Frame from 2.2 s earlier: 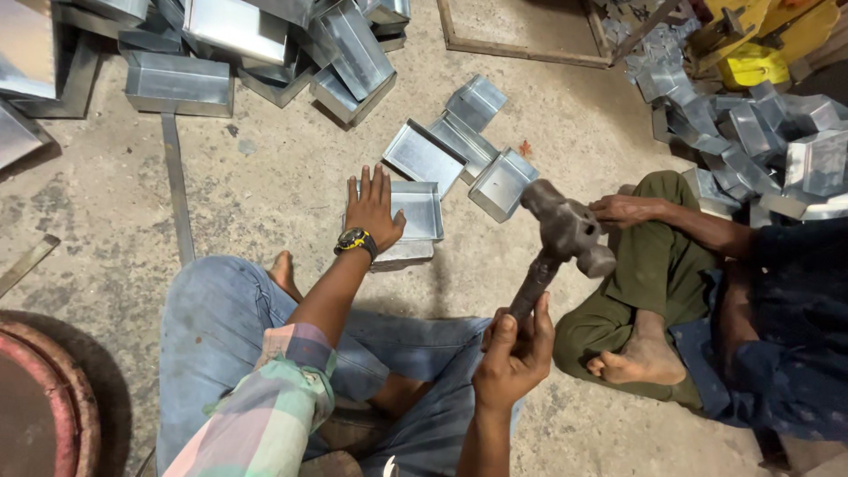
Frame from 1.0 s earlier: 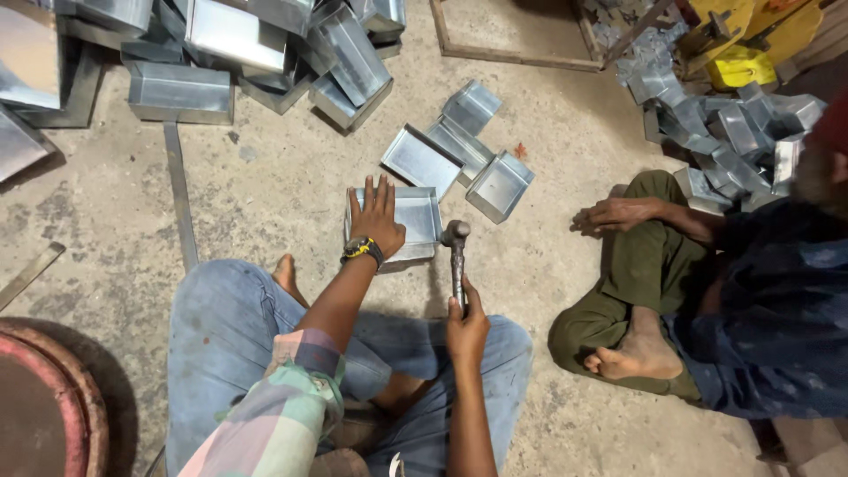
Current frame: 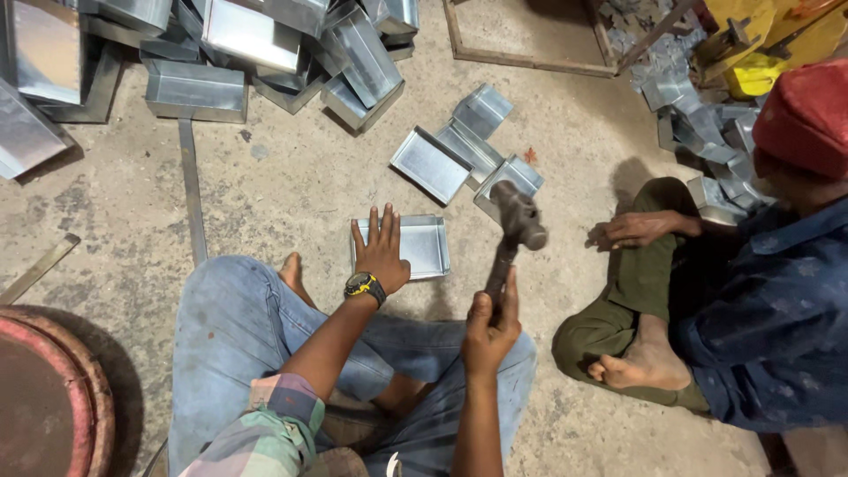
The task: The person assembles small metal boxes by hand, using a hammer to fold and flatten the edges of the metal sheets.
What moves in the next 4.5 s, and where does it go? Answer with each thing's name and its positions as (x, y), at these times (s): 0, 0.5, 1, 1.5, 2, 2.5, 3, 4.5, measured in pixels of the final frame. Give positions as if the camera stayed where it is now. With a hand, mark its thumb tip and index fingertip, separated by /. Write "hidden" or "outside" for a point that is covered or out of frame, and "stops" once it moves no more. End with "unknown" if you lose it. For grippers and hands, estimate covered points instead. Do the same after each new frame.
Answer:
ball-peen hammer: (507, 249) (481, 258) (527, 268) (479, 254) (452, 251) (498, 256) (666, 325) (567, 286)
shallow galvanized sheet-metal box: (400, 248) (405, 241) (396, 213) (392, 212) (397, 246) (404, 245) stops
left hand: (401, 262)/(392, 211) (394, 216)/(390, 201) (414, 230)/(396, 178) (413, 234)/(395, 181) (420, 267)/(413, 210) (401, 212)/(402, 213) (407, 242)/(406, 218) (358, 246)/(344, 212)
right hand: (481, 295)/(506, 271) (473, 300)/(488, 279) (496, 313)/(522, 291) (471, 295)/(484, 277) (455, 285)/(471, 264) (479, 297)/(490, 282) (571, 304)/(582, 273) (514, 327)/(554, 300)

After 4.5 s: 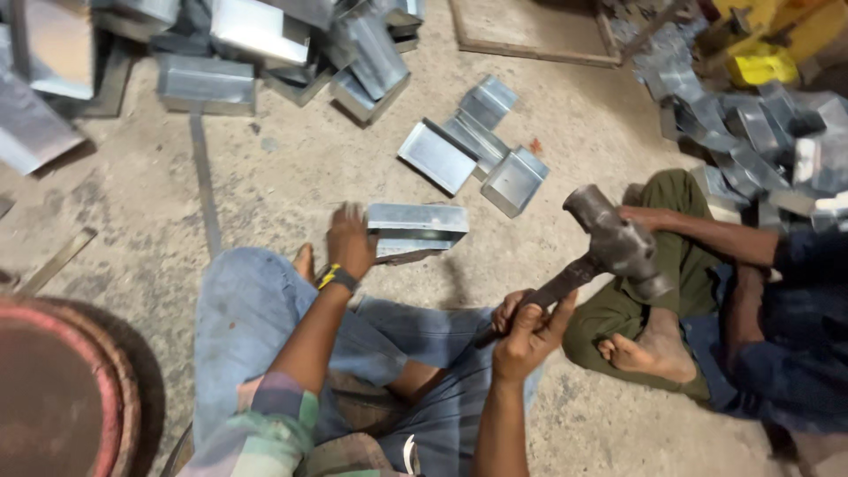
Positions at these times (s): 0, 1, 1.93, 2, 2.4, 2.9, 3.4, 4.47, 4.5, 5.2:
ball-peen hammer: (583, 270) (447, 253) (494, 225) (501, 229) (505, 238) (595, 243) (485, 250) (522, 268) (526, 268) (461, 259)
shallow galvanized sheet-metal box: (416, 228) (425, 233) (422, 216) (422, 218) (428, 215) (405, 215) (406, 225) (408, 227) (410, 227) (392, 222)
left hand: (372, 236)/(358, 202) (386, 250)/(372, 216) (423, 200)/(424, 192) (423, 201)/(424, 191) (411, 207)/(414, 180) (407, 225)/(413, 205) (406, 228)/(411, 214) (367, 230)/(355, 195) (363, 232)/(350, 198) (393, 251)/(400, 265)
right hand: (531, 311)/(570, 285) (441, 290)/(455, 265) (499, 273)/(516, 238) (499, 277)/(513, 243) (499, 285)/(515, 256) (562, 297)/(598, 265) (478, 287)/(496, 260) (495, 311)/(525, 284) (495, 315)/(528, 287) (452, 291)/(469, 269)

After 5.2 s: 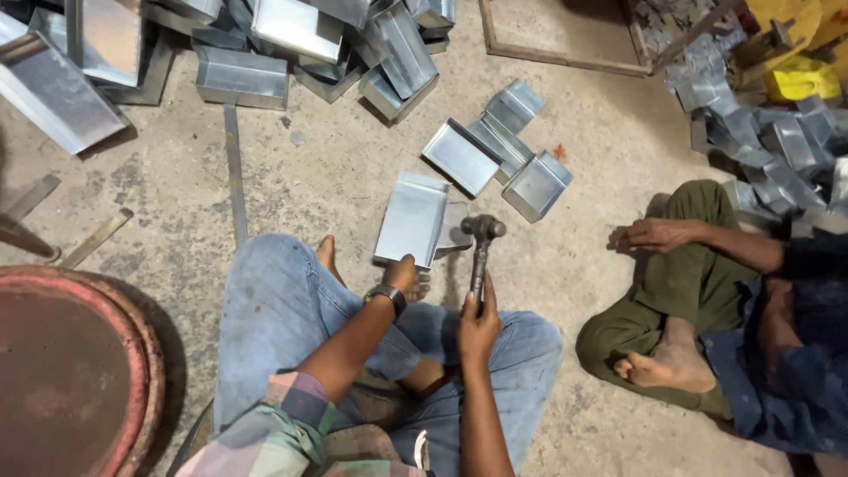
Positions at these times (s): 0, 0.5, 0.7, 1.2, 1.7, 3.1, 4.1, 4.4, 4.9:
ball-peen hammer: (480, 260) (470, 264) (476, 257) (474, 266) (545, 278) (449, 242) (471, 262) (458, 265) (503, 279)
shallow galvanized sheet-metal box: (412, 221) (413, 214) (416, 199) (418, 202) (423, 211) (426, 220) (408, 211) (411, 205) (413, 205)
left hand: (411, 250)/(418, 264) (410, 236)/(428, 262) (420, 224)/(430, 250) (419, 229)/(441, 248) (418, 259)/(417, 265) (418, 254)/(419, 266) (418, 235)/(429, 255) (419, 223)/(433, 244) (407, 242)/(418, 256)
right hand: (469, 291)/(487, 270) (468, 296)/(479, 271) (469, 301)/(485, 273) (474, 303)/(485, 281) (501, 310)/(539, 284) (447, 283)/(460, 256) (464, 306)/(481, 280) (457, 299)/(470, 276) (494, 300)/(511, 287)

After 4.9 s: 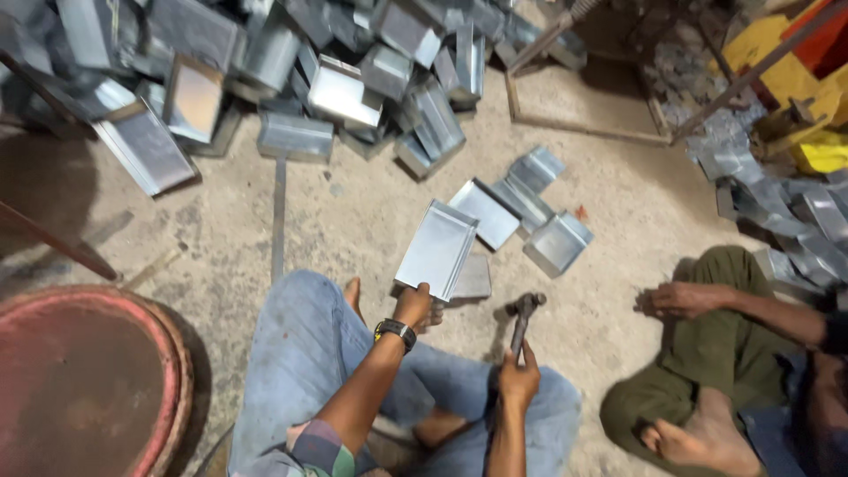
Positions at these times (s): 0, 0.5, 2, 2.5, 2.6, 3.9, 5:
ball-peen hammer: (519, 329) (512, 326) (481, 324) (550, 319) (529, 320) (576, 338) (618, 369)
shallow galvanized sheet-metal box: (485, 213) (485, 213) (449, 225) (443, 282) (447, 281) (451, 287) (454, 270)
left hand: (428, 286)/(437, 300) (415, 50)/(410, 49) (455, 243)/(458, 244) (465, 299)/(459, 275) (468, 273)/(458, 237) (460, 295)/(459, 246) (465, 273)/(472, 228)
right hand: (510, 349)/(528, 338) (500, 349)/(517, 339) (477, 350)/(484, 345) (547, 339)/(533, 327) (533, 328)/(511, 331) (547, 341)/(555, 323) (581, 377)/(577, 352)

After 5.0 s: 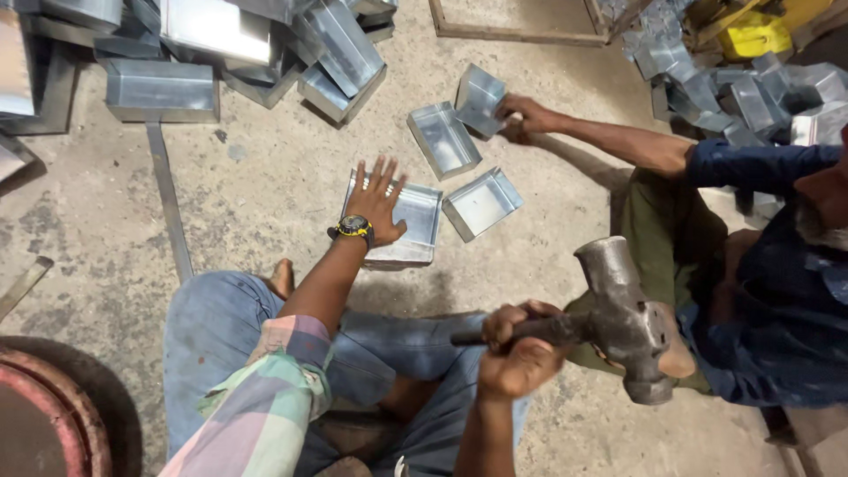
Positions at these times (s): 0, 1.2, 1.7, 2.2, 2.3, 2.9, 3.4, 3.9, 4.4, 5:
ball-peen hammer: (576, 327) (454, 241) (515, 262) (465, 244) (482, 253) (471, 258) (516, 267) (441, 263) (497, 261) (481, 259)
shallow galvanized sheet-metal box: (394, 217) (387, 231) (384, 225) (386, 226) (388, 227) (385, 226) (439, 232) (431, 225) (388, 232) (420, 227)
left hand: (405, 225)/(403, 172) (397, 252)/(389, 195) (389, 226)/(400, 211) (398, 231)/(400, 209) (396, 233)/(398, 211) (397, 227)/(398, 207) (407, 247)/(388, 213) (403, 244)/(391, 223) (401, 215)/(403, 205) (363, 245)/(357, 225)
right hand: (539, 342)/(533, 312) (452, 261)/(451, 264) (513, 284)/(499, 284) (472, 261)/(468, 267) (480, 278)/(470, 284) (467, 274)/(456, 283) (509, 299)/(490, 288) (434, 296)/(446, 270) (490, 293)/(500, 272) (446, 297)/(467, 265)

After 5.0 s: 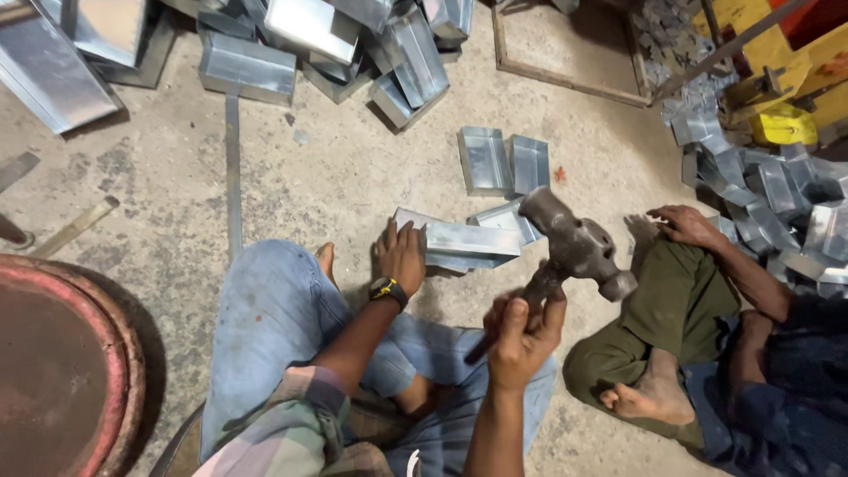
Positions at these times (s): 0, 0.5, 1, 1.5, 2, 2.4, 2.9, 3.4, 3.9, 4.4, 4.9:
ball-peen hammer: (551, 277) (506, 235) (469, 262) (457, 260) (468, 262) (523, 303) (585, 296) (581, 287) (484, 246) (551, 269) (511, 280)
shallow galvanized sheet-metal box: (469, 246) (472, 248) (475, 254) (474, 249) (473, 243) (450, 227) (440, 244) (442, 245) (476, 251) (434, 240) (433, 246)
left hand: (414, 252)/(411, 233) (434, 266)/(419, 234) (420, 254)/(420, 233) (418, 257)/(414, 223) (422, 259)/(413, 226) (430, 221)/(419, 198) (467, 258)/(465, 223) (452, 249)/(455, 227) (437, 253)/(438, 232) (450, 234)/(452, 223) (438, 248)/(449, 221)
right hand: (514, 304)/(535, 281) (500, 273)/(521, 240) (467, 290)/(481, 258) (461, 287)/(475, 254) (466, 293)/(481, 263) (513, 329)/(537, 307) (569, 321)/(598, 302) (559, 314)/(595, 288) (482, 275)/(502, 240) (534, 294)/(562, 270) (501, 301)/(517, 284)

